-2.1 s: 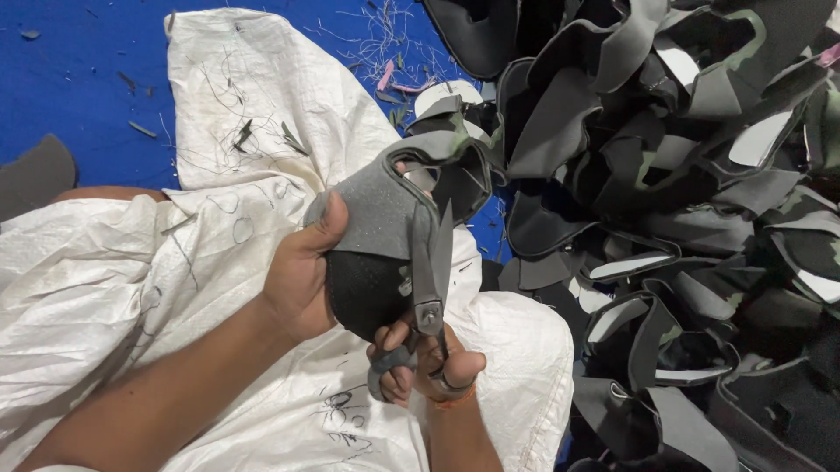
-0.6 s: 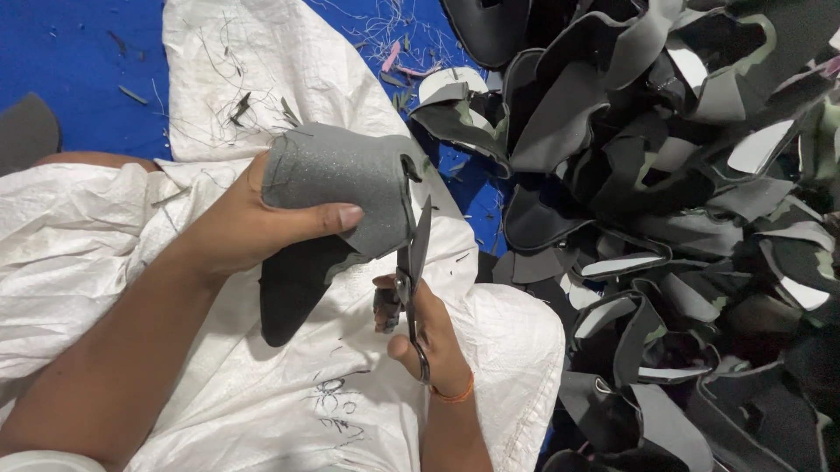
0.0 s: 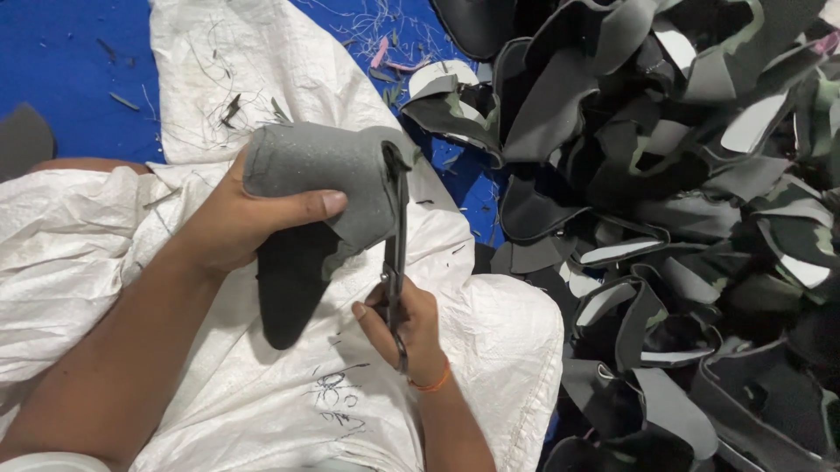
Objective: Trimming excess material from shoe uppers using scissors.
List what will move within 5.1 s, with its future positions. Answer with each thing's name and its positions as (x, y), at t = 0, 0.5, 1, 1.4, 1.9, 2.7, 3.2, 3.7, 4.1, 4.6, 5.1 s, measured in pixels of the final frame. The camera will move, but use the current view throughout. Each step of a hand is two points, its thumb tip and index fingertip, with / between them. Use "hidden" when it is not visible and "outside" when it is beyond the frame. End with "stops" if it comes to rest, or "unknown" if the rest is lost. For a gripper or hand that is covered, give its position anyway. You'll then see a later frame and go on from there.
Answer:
metal scissors: (395, 278) (468, 252) (442, 268) (425, 273) (499, 259) (523, 252) (534, 257) (527, 243) (516, 232) (533, 242) (306, 305)
black and grey shoe upper: (315, 210) (365, 260) (344, 195) (330, 194) (409, 242) (358, 95) hidden hidden hidden hidden hidden
black and grey shoe upper: (453, 110) (453, 110) (453, 110) (453, 110) (453, 110) (453, 110) (453, 110) (449, 104) (429, 120) (200, 267) (100, 274)
left hand: (331, 204)/(339, 163) (339, 209)/(401, 185) (349, 198)/(365, 140) (343, 250)/(374, 138) (414, 283)/(397, 254) (263, 15)/(260, 1) (434, 177)/(447, 149) (450, 123)/(452, 113) (454, 142)/(452, 110) (258, 280)/(220, 272) (180, 269)/(163, 236)
right hand: (357, 306)/(372, 304) (422, 277)/(435, 237) (402, 277)/(436, 239) (393, 285)/(423, 251) (430, 294)/(465, 243) (492, 248)/(497, 230) (498, 254)/(506, 238) (496, 249)/(499, 231) (485, 237)/(484, 221) (484, 245)/(498, 224) (327, 340)/(281, 304)

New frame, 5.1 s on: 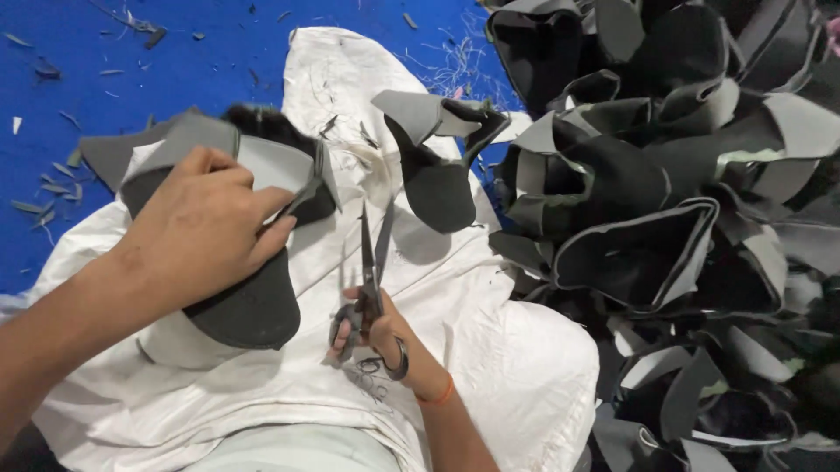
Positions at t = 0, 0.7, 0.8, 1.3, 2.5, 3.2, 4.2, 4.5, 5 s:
metal scissors: (371, 288) (355, 264) (363, 263) (377, 264) (560, 292) (552, 273) (585, 286) (588, 292) (582, 287)
black and grey shoe upper: (236, 229) (261, 251) (269, 252) (280, 253) (467, 247) (458, 245) (496, 240) (523, 245) (481, 246)
left hand: (292, 228)/(285, 206) (307, 253)/(309, 222) (310, 251)/(316, 217) (321, 249)/(331, 223) (420, 325)/(419, 296) (342, 231)/(365, 224) (369, 219)/(377, 215) (421, 300)/(436, 282) (409, 255)/(404, 265)
right hand: (385, 316)/(351, 288) (334, 311)/(360, 267) (342, 309)/(368, 267) (351, 313)/(375, 275) (467, 285)/(506, 256) (476, 282)/(488, 249) (513, 308)/(531, 280) (519, 298)/(533, 266) (505, 301)/(518, 279)

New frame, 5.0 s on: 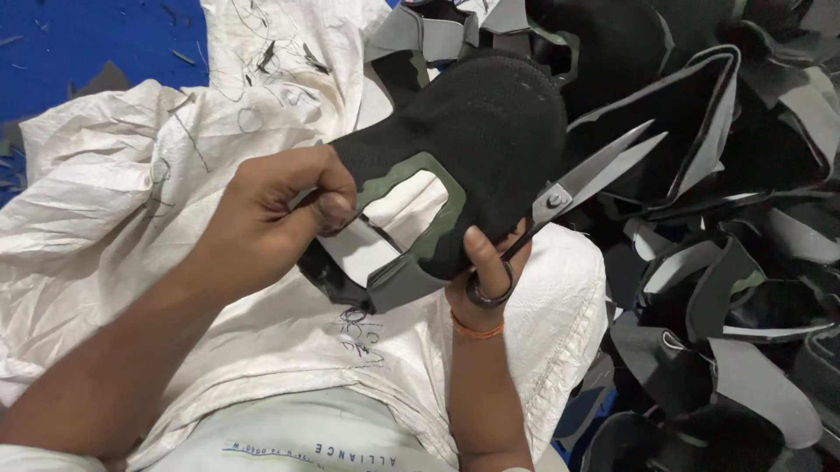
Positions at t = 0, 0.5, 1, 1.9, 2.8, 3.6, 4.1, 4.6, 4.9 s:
metal scissors: (551, 203) (465, 215) (413, 255) (421, 250) (448, 163) (444, 196) (573, 140) (602, 160) (564, 164)
black and grey shoe upper: (440, 177) (389, 201) (383, 192) (367, 207) outside outside (448, 248) (450, 200) (440, 202)
left hand: (343, 201)/(339, 214) (337, 173)/(334, 181) (349, 179)/(344, 184) (335, 117)/(329, 105) (341, 12)/outside (342, 46)/outside (351, 228)/(444, 184) (447, 151)/(453, 150) (435, 153)/(469, 191)
right hand: (468, 234)/(478, 207) (461, 236)/(486, 204) (426, 289)/(432, 253) (408, 285)/(429, 260) (467, 221)/(413, 176) (458, 244)/(409, 219) (491, 212)/(496, 187) (546, 169)/(559, 145) (536, 166)/(546, 143)

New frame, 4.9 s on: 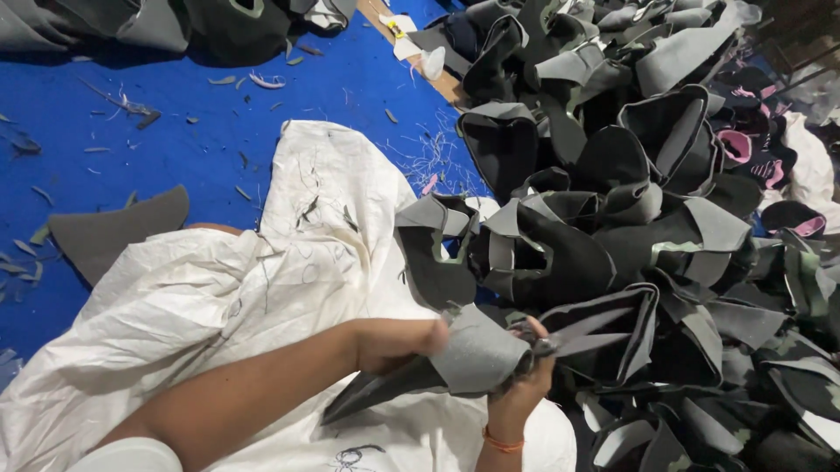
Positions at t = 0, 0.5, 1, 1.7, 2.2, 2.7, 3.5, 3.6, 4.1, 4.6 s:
metal scissors: (549, 346) (573, 341) (467, 371) (464, 378) (464, 382) (451, 371) (463, 364) (511, 369) (522, 333) (542, 332)
black and grey shoe upper: (446, 361) (436, 290) (418, 259) (469, 296) (439, 283) (443, 284) (434, 274) (419, 273) (402, 277) hidden
left hand: (455, 326)/(474, 358) (423, 256)/(452, 271) (394, 224)/(433, 236) (412, 262)/(454, 272) (399, 244)/(438, 256) (399, 249)/(438, 258) (396, 241)/(432, 248) (387, 226)/(418, 229) (412, 259)/(413, 241) (333, 241)/(329, 239)
right hand: (527, 344)/(535, 323) (517, 352)/(562, 325) (480, 427)/(435, 363) (501, 433)/(433, 396) (507, 433)/(426, 401) (470, 429)/(415, 394) (456, 415)/(439, 376) (475, 404)/(468, 365) (478, 342)/(495, 312) (507, 336)/(514, 308)

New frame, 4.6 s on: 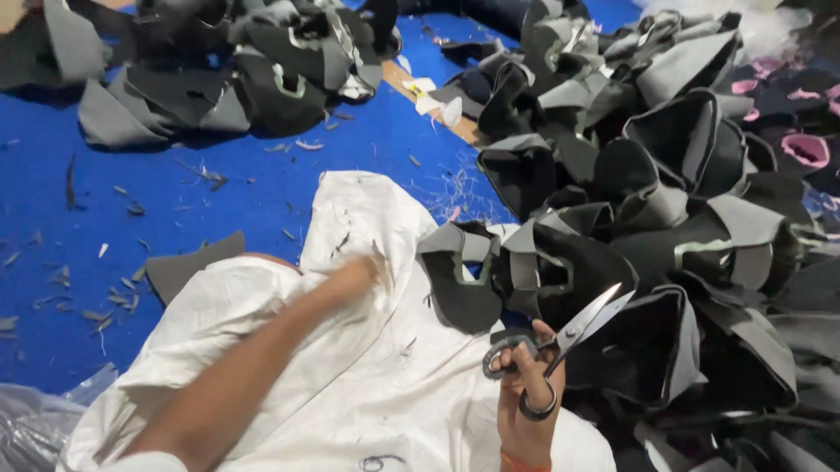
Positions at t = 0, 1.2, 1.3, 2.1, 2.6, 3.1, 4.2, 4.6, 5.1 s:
metal scissors: (560, 344) (584, 345) (590, 344) (581, 339) (564, 345) (466, 339) (444, 361) (442, 364) (508, 327)
black and grey shoe upper: (462, 273) (511, 273) (540, 197) (181, 209) (215, 210) (339, 279) (320, 257) (323, 255) (329, 260)
left hand: (366, 279)/(363, 277) (488, 255)/(484, 244) (528, 115)/(525, 112) (376, 220)/(389, 220) (341, 177)/(358, 183) (427, 292)/(425, 274) (424, 307)/(420, 310) (421, 306)/(416, 308) (428, 306)/(424, 299)
right hand: (524, 349)/(532, 323) (547, 352)/(552, 331) (548, 350)/(556, 330) (528, 359)/(552, 343) (507, 355)/(552, 329) (441, 372)/(452, 341) (450, 373)/(445, 397) (449, 373)/(443, 399) (487, 339)/(491, 337)

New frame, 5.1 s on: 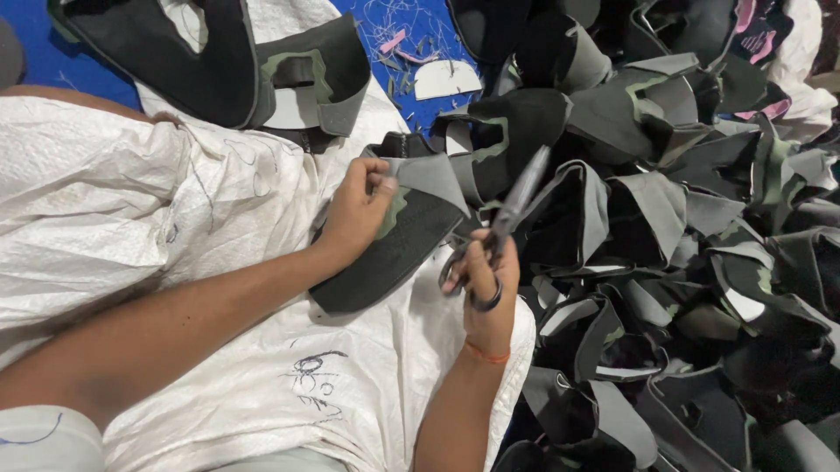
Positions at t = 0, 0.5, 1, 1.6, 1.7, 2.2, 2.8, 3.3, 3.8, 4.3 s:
metal scissors: (500, 229) (541, 245) (538, 246) (580, 245) (574, 244) (488, 314) (449, 298) (461, 311) (473, 317) (519, 252)
black and grey shoe upper: (394, 229) (437, 236) (422, 239) (463, 272) (452, 266) (418, 196) (455, 225) (425, 214) (411, 208) (411, 255)
left hand: (390, 182)/(384, 170) (450, 229)/(447, 225) (418, 197)/(423, 198) (428, 194)/(445, 212) (433, 202)/(444, 209) (382, 157)/(418, 151) (394, 188)/(448, 174) (376, 177)/(415, 178) (389, 180)/(425, 161) (416, 249)/(433, 211)
right hand: (477, 243)/(473, 234) (485, 257)/(500, 231) (482, 273)/(492, 242) (560, 260)/(540, 232) (536, 248)/(534, 227) (522, 392)/(435, 314) (492, 358)/(409, 324) (517, 362)/(421, 345) (508, 383)/(426, 350) (464, 266)/(485, 231)

